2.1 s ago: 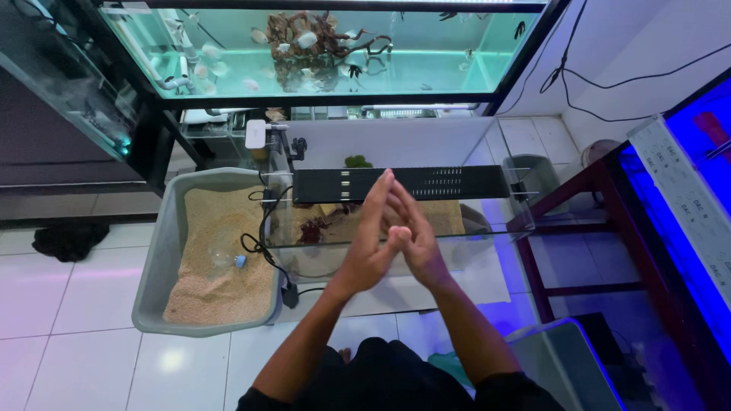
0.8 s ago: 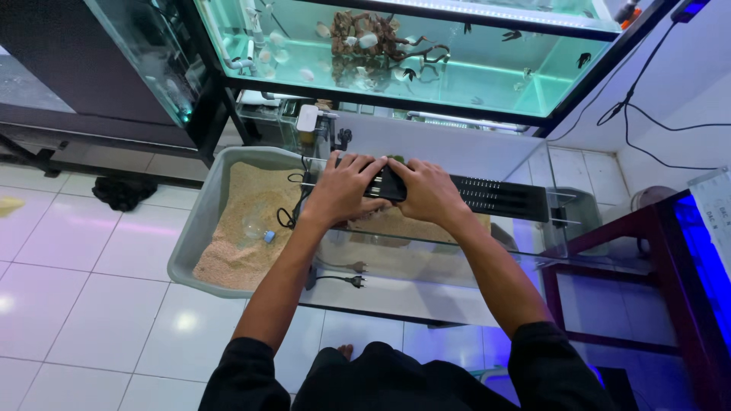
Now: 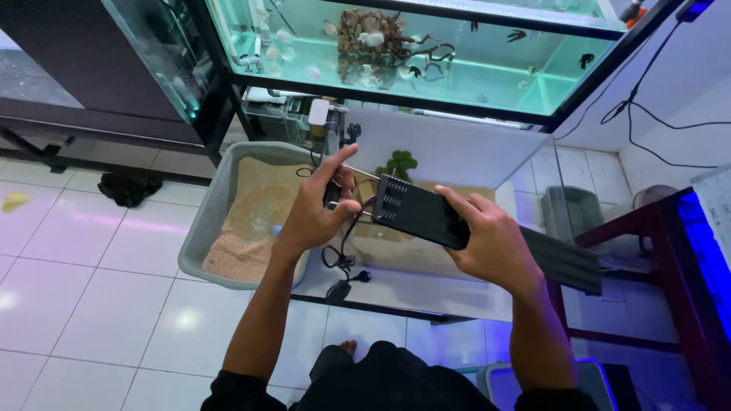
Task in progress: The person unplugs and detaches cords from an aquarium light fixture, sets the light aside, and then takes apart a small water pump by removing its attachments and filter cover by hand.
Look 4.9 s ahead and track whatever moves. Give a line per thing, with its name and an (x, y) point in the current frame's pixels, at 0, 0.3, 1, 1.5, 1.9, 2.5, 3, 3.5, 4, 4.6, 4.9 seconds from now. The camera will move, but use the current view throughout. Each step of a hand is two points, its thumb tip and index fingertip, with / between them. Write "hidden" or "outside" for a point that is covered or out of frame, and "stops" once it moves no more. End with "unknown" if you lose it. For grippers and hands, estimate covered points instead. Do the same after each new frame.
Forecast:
black LED aquarium light bar with power cord: (485, 236) (494, 270) (445, 271) (461, 275) (466, 264) (476, 275) (488, 284) (495, 296) (495, 308) (513, 325) (520, 327)
metal wire bracket with black clip: (348, 191) (369, 211) (369, 196) (384, 197) (404, 172) (419, 186) (434, 201) (433, 205) (421, 215) (431, 236) (411, 213)
metal wire bracket with black clip: (610, 272) (569, 316) (465, 349) (467, 368) (469, 341) hidden hidden hidden hidden hidden hidden
left hand: (361, 214)/(354, 149) (371, 233)/(362, 163) (414, 218)/(392, 168) (403, 193)/(381, 142) (420, 204)/(341, 149) (440, 199)/(427, 200) (449, 172)/(426, 185) (447, 178)/(426, 188) (432, 185)/(411, 192) (437, 216)/(413, 208) (412, 183)/(389, 184)
right hand: (444, 247)/(435, 189) (443, 273)/(445, 219) (410, 288)/(417, 234) (428, 293)/(417, 249) (421, 261)/(438, 229) (434, 279)/(451, 238) (447, 288)/(460, 250) (453, 295)/(462, 261) (449, 306)/(457, 269) (464, 317)/(474, 281) (474, 323)/(479, 289)

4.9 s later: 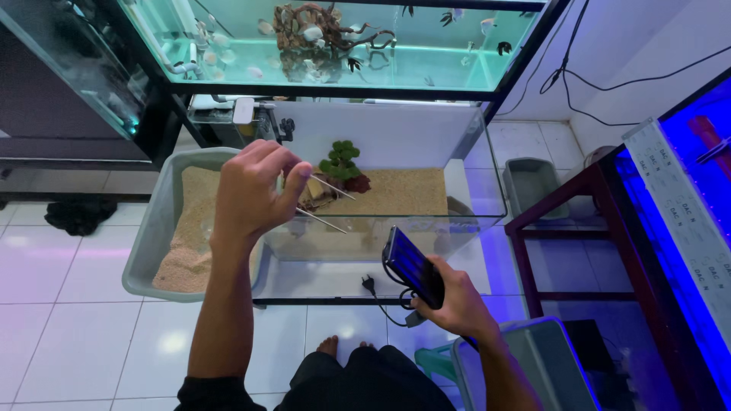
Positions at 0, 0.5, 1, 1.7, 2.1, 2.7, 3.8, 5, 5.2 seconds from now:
black LED aquarium light bar with power cord: (440, 297) (415, 261) (366, 258) (372, 260) (360, 263) (356, 271) (354, 299) (304, 314) (305, 311)
metal wire bracket with black clip: (314, 200) (326, 247) (326, 280) (320, 277) (320, 270) (313, 269) (320, 301) stops
metal wire bracket with black clip: hidden (396, 341) (355, 341) (370, 332) (362, 329) (372, 346) hidden (378, 403) (377, 391)
left hand: (312, 169)/(300, 174) (280, 238)/(336, 208) (287, 270)/(311, 259) (313, 272)/(315, 271) (312, 263)/(295, 273) (311, 270)/(290, 270) (378, 327)/(376, 289) (298, 319)/(289, 293) (301, 320)/(291, 289)
right hand: (411, 300)/(416, 267) (393, 273)/(393, 238) (343, 268)/(340, 234) (345, 267)/(342, 235) (335, 268)/(330, 239) (326, 274)/(322, 251) (331, 312)/(330, 278) (403, 331)/(399, 326) (408, 317)/(397, 315)

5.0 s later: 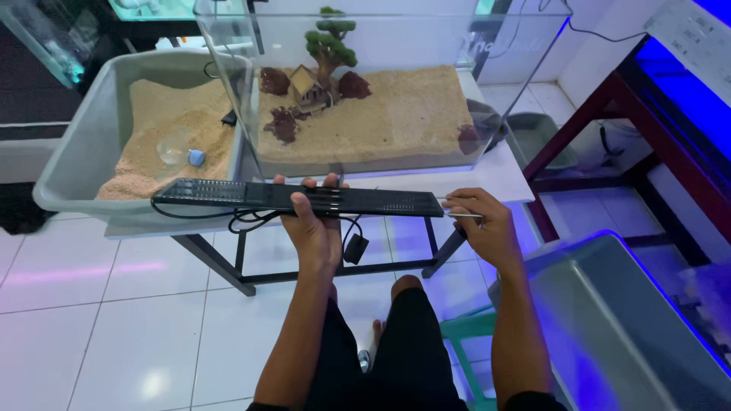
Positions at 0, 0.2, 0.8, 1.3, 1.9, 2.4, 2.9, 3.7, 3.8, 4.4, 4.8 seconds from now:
black LED aquarium light bar with power cord: (303, 199) (304, 192) (280, 197) (267, 199) (240, 204) (257, 204) (268, 198) (293, 195) (291, 197) (294, 196) (310, 201)
metal wire bracket with black clip: (463, 208) (454, 179) (438, 159) (366, 183) (394, 175) (384, 171) (374, 175) stops
left hand: (295, 194)/(279, 176) (300, 194)/(281, 170) (276, 189)/(269, 174) (265, 189)/(266, 173) (242, 194)/(239, 183) (253, 193)/(253, 179) (263, 180)/(269, 169) (289, 184)/(293, 160) (285, 184)/(290, 162) (312, 198)/(306, 183) (296, 200)/(317, 168)
right hand: (448, 207)/(442, 201) (452, 188)/(436, 191) (401, 227)/(406, 183) (393, 232)/(395, 188) (428, 203)/(431, 171) (398, 188)/(395, 180) (399, 200)/(404, 204) (336, 250)/(334, 216) (348, 241)/(345, 225) (379, 220)/(381, 197) (377, 231)/(374, 192)

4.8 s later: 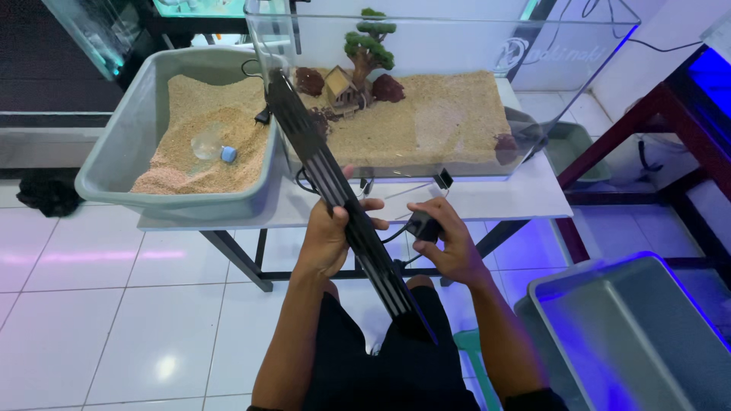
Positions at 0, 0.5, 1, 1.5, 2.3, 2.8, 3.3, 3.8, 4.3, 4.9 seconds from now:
black LED aquarium light bar with power cord: (348, 209) (350, 202) (333, 210) (329, 223) (366, 249) (357, 240) (366, 235) (357, 228) (382, 221) (505, 240)
left hand: (337, 209)/(355, 174) (334, 208)/(339, 166) (341, 196)/(360, 194) (346, 225)/(354, 205) (383, 277)/(400, 233) (381, 263)/(387, 223) (400, 249)/(392, 227) (386, 223)/(377, 211) (407, 200)/(398, 189) (550, 225)/(541, 213)
right hand: (414, 243)/(412, 202) (400, 250)/(391, 199) (360, 277)/(381, 218) (412, 256)/(406, 230) (392, 229)/(399, 184) (416, 218)/(403, 213) (359, 240)/(380, 191) (356, 276)/(374, 200) (378, 254)/(398, 193) (488, 265)/(532, 219)

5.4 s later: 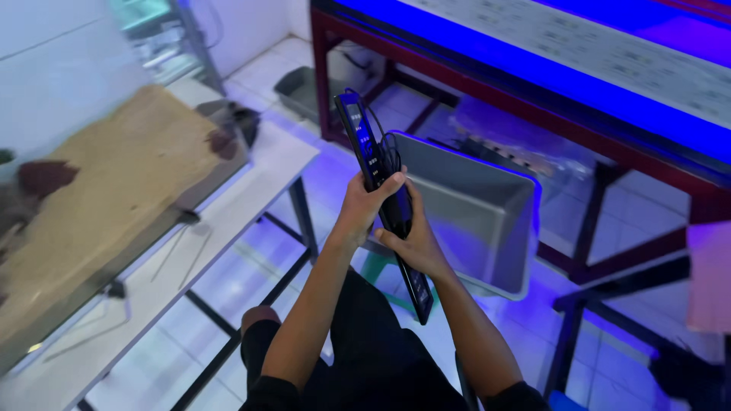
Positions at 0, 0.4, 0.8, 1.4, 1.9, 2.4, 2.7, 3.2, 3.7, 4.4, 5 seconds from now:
black LED aquarium light bar with power cord: (386, 209) (464, 208) (493, 207) (480, 210) (482, 245) (486, 246) (487, 244) (471, 235) stops
left hand: (407, 175)/(401, 167) (488, 181)/(477, 177) (505, 184)/(498, 185) (485, 190)/(474, 191) (476, 223)/(475, 229) (481, 229)/(474, 229) (485, 225)/(468, 221) (492, 200)/(483, 186) (435, 184)/(431, 160) (264, 221)/(249, 195) (117, 313)/(92, 297)
right hand: (372, 227)/(401, 173) (446, 221)/(483, 181) (474, 215)/(513, 181) (463, 210)/(491, 183) (468, 236)/(492, 221) (467, 239)/(491, 225) (471, 237)/(491, 219) (479, 216)/(494, 187) (439, 201)/(448, 168) (283, 223)/(274, 180) (142, 307)/(115, 266)

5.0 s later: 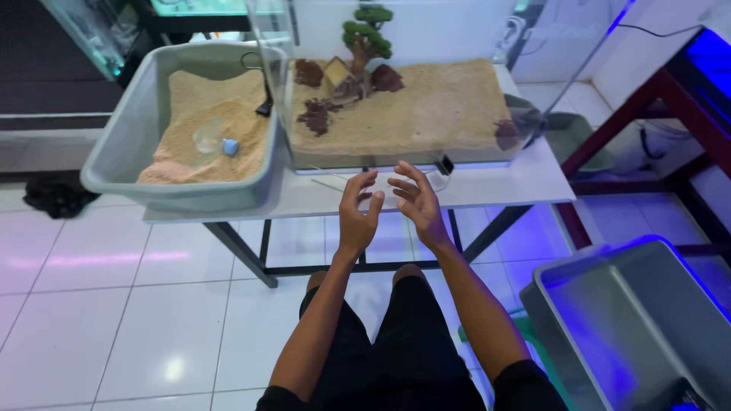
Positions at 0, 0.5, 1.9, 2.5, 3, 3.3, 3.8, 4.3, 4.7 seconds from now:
metal wire bracket with black clip: (331, 179) (331, 179) (362, 207) (370, 203) (409, 193) (410, 194) (393, 202) (383, 198) (377, 204)
metal wire bracket with black clip: (436, 175) (436, 175) (436, 175) (436, 175) (436, 174) (437, 177) (425, 197) (413, 207) (411, 213)
left hand: (380, 192)/(376, 170) (367, 188)/(362, 180) (380, 222)/(358, 180) (375, 192)/(365, 175) (421, 183)/(412, 169) (419, 182)/(412, 171) (402, 185)/(400, 174) (399, 193)/(398, 172) (387, 190)/(393, 183)
right hand: (396, 200)/(402, 164) (375, 190)/(379, 166) (362, 198)/(362, 184) (405, 197)/(405, 190) (442, 179)/(459, 170) (439, 171)/(451, 161) (417, 188)/(421, 166) (402, 202)/(399, 183) (395, 212)/(392, 186)

